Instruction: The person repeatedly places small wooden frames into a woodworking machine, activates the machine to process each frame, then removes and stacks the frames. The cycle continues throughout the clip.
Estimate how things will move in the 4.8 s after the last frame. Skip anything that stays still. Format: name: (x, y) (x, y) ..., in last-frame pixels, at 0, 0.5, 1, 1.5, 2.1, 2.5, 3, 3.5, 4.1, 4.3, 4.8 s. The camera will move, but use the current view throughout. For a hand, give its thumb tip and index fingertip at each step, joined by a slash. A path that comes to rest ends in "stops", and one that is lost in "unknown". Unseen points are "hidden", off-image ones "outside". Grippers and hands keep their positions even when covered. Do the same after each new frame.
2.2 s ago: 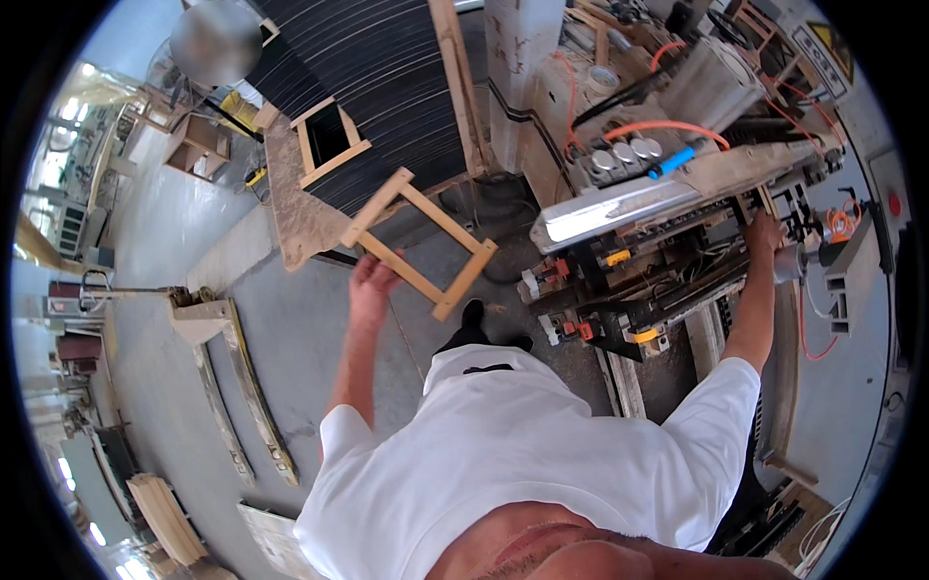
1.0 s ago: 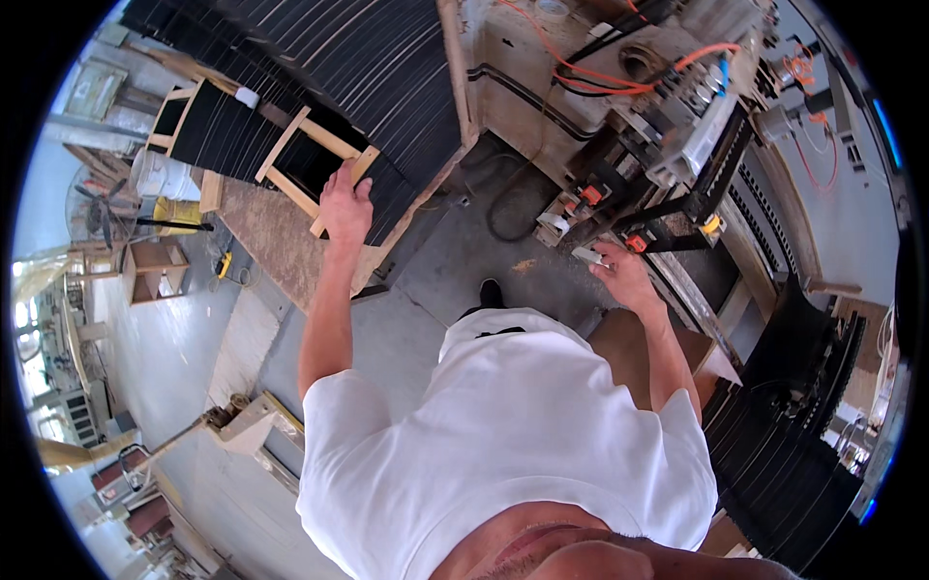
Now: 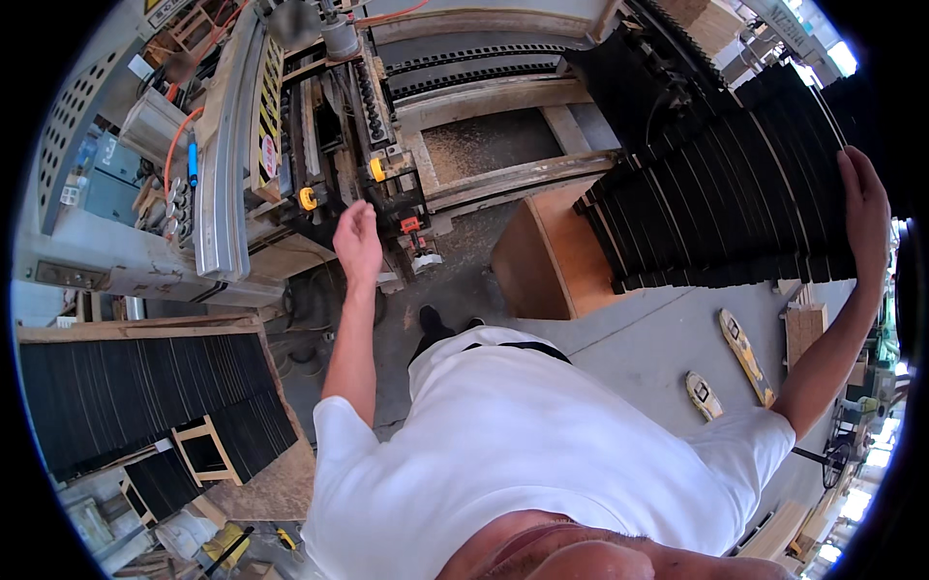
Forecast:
small wooden frame: (308, 62) (308, 62) (309, 66) (330, 113) (342, 157) (336, 234) (323, 280) (318, 276) stops
small wooden frame: (839, 133) (796, 73) (473, 69) (349, 84) (330, 92) (315, 85) (318, 84) (319, 73) stops
left hand: (368, 210)/(364, 203) (315, 97)/(320, 104) (308, 75)/(313, 82) (341, 144)/(341, 138) (337, 184)/(336, 176) (340, 278)/(337, 265) (318, 319)/(319, 308) (312, 319)/(314, 311) (319, 318)/(322, 312) (316, 318)/(320, 311) (319, 312)/(323, 305)
right hand: (843, 157)/(847, 146) (801, 148)/(803, 113) (494, 121)/(489, 99) (359, 112)/(354, 106) (341, 120)/(329, 110) (324, 108)/(312, 102) (314, 107)/(307, 102) (306, 96)/(301, 92) (304, 94)/(300, 91) (305, 95)/(301, 93) (304, 87)/(299, 86)

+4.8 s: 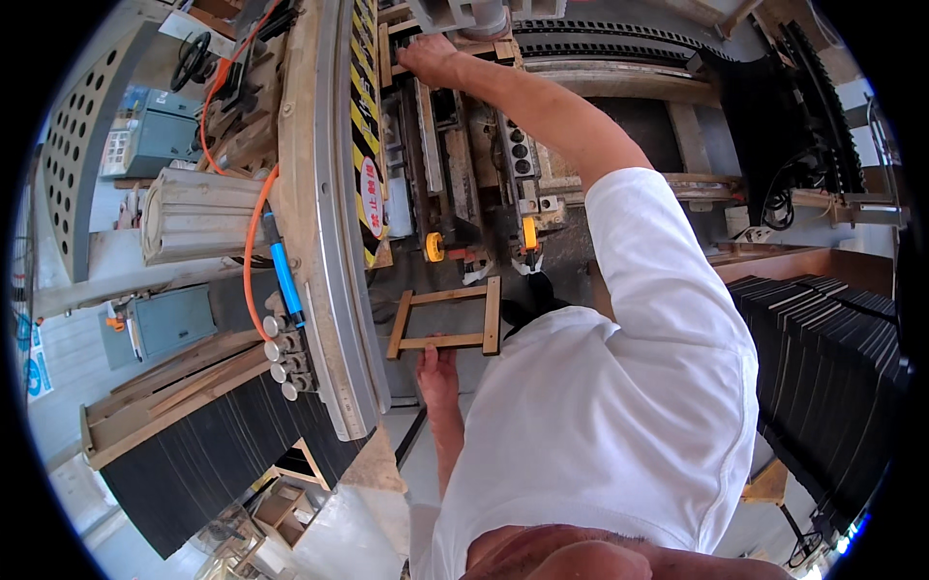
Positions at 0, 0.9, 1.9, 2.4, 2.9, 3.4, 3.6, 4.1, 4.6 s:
small wooden frame: (444, 319) (437, 328) (451, 351) (445, 345) (448, 337) (469, 335) (473, 320) (463, 343) (469, 342)
left hand: (430, 348)/(433, 336) (420, 355)/(421, 344) (442, 368)/(441, 362) (434, 361)/(436, 357) (443, 352)/(442, 349) (464, 348)/(462, 345) (465, 333)/(463, 329) (455, 355)/(457, 355) (468, 357)/(463, 356)
right hand: (423, 66)/(415, 62) (422, 66)/(414, 51) (426, 61)/(409, 42) (446, 127)/(436, 105) (514, 65)/(517, 38) (491, 48)/(517, 11) (489, 59)/(504, 38) (502, 50)/(504, 33) (492, 21)/(490, 26)

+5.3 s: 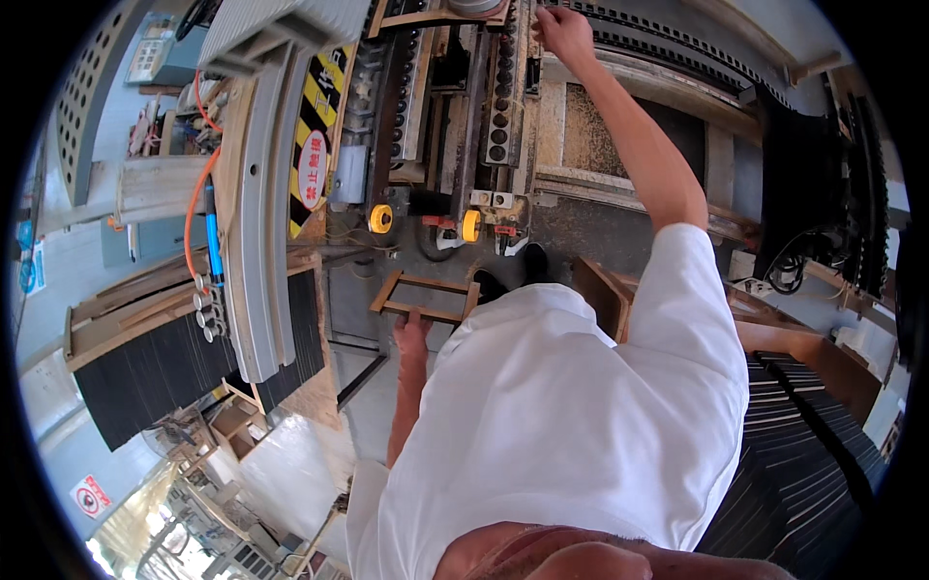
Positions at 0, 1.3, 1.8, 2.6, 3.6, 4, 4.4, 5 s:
small wooden frame: (425, 299) (413, 313) (412, 309) (404, 324) (414, 317) (407, 307) (417, 320) (420, 305)
left hand: (415, 309)/(420, 307) (406, 323)/(410, 322) (403, 319)/(406, 320) (399, 335)/(401, 335) (410, 330)/(409, 327) (403, 319)/(403, 317) (417, 337)/(410, 330) (417, 320)/(416, 322)
right hand: (532, 13)/(530, 16) (415, 18)/(414, 15) (409, 19)/(405, 10) (394, 17)/(397, 12) (421, 57)/(410, 38) (542, 9)/outside outside outside

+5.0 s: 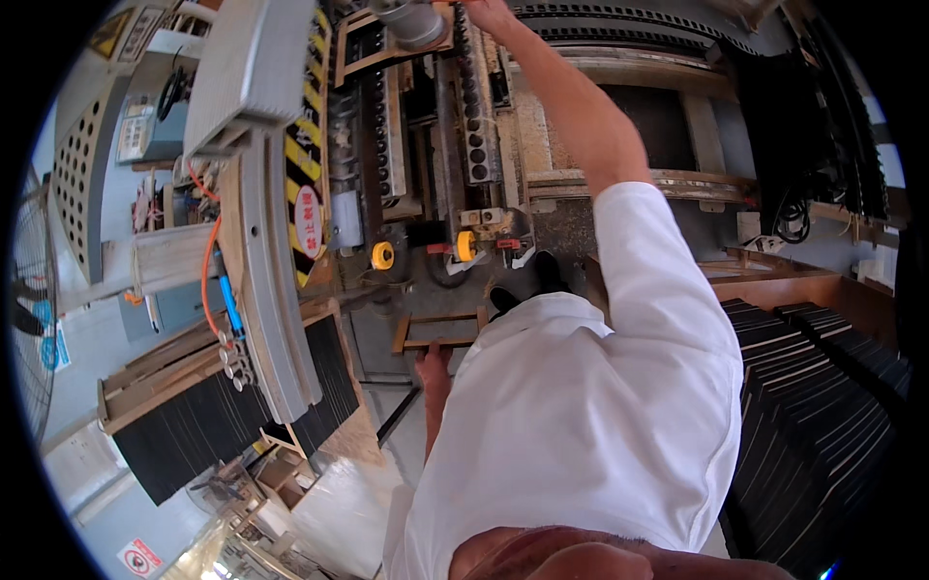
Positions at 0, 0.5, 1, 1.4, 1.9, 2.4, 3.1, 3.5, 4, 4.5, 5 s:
small wooden frame: (440, 331) (426, 347) (432, 355) (424, 352) (433, 356) (410, 372) (300, 464) (283, 414) (277, 441) stops
small wooden frame: (392, 41) (395, 44) (404, 30) (403, 29) (387, 37) (386, 32) (371, 41) stops
left hand: (439, 346)/(439, 348) (425, 355)/(426, 354) (426, 364)/(427, 363) (420, 359)/(423, 360) (433, 364)/(433, 362) (417, 386)/(414, 382) (307, 485)/(304, 477) (282, 435)/(283, 431) (367, 425)/(375, 416) (446, 342)/(452, 330) (426, 227)/(432, 216)
right hand: (456, 2)/(459, 5) (392, 76)/(381, 65) (393, 56)/(388, 47) (390, 51)/(388, 44) (386, 56)/(382, 43) (389, 51)/(382, 47) (363, 266)/(359, 258) (476, 344)/(478, 341) (456, 378)/(455, 366) unknown

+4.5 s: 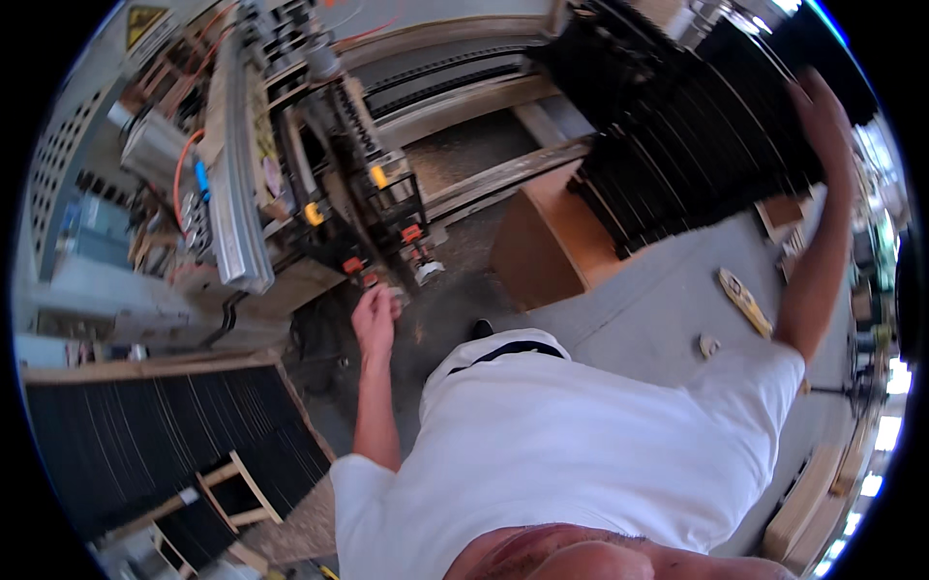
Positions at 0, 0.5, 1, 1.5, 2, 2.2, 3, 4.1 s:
small wooden frame: (295, 80) (295, 80) (295, 80) (296, 99) (317, 125) (316, 128) (326, 258) (341, 289)
small wooden frame: (801, 75) (765, 39) (491, 93) (450, 99) (329, 119) (327, 123) (297, 114) (294, 107)
left hand: (382, 292)/(384, 286) (336, 181)/(339, 179) (288, 114)/(301, 122) (292, 115)/(295, 126) (333, 169)/(329, 160) (327, 164)/(325, 159) (348, 310)/(341, 300) (350, 333)/(348, 331)
right hand: (785, 78)/(793, 78) (795, 93)/(799, 78) (539, 143)/(532, 125) (478, 126)/(476, 118) (349, 141)/(347, 134) (348, 145)/(344, 137) (315, 125)/(304, 122) (291, 125)/(284, 122)

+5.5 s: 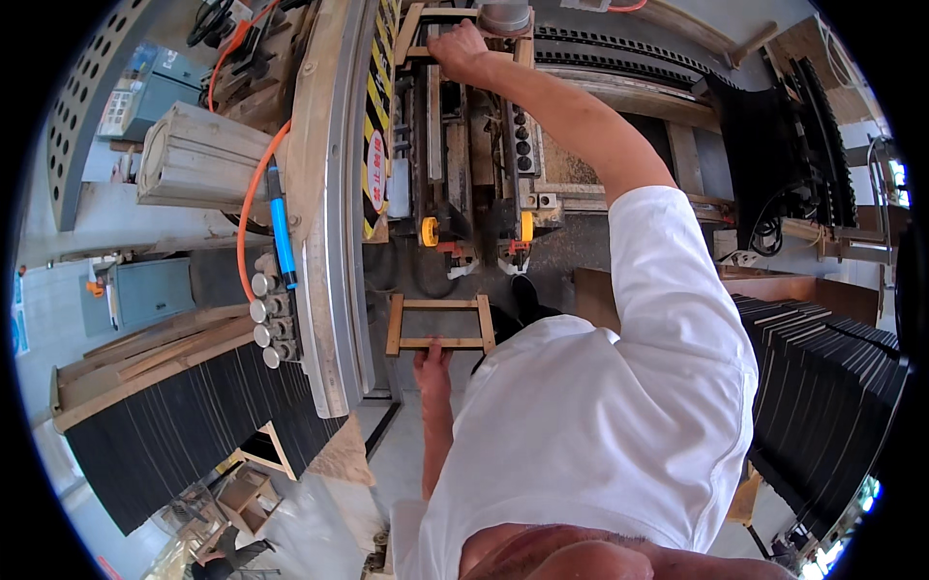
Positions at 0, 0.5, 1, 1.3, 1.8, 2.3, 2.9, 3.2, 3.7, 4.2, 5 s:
small wooden frame: (438, 325) (439, 327) (448, 325) (449, 318) (445, 334) (453, 321) (462, 290) (460, 298) (460, 325) (440, 342) (429, 345)
left hand: (435, 342)/(432, 336) (435, 343)/(433, 337) (446, 341)/(443, 336) (446, 333)/(442, 327) (441, 346)/(440, 345) (452, 337)/(447, 332) (464, 309)/(458, 307) (463, 312)/(461, 311) (460, 336)/(459, 335) (437, 353)/(437, 353) (426, 355)/(425, 354)
right hand: (448, 57)/(441, 45) (440, 38)/(430, 35) (433, 38)/(428, 32) (418, 32)/(419, 24) (550, 93)/(542, 76) (512, 4)/(506, 5) (495, 11)/(512, 7) (500, 6)/(524, 10) (557, 23)/(553, 16) (444, 50)/(434, 39) (448, 36)/(443, 29)

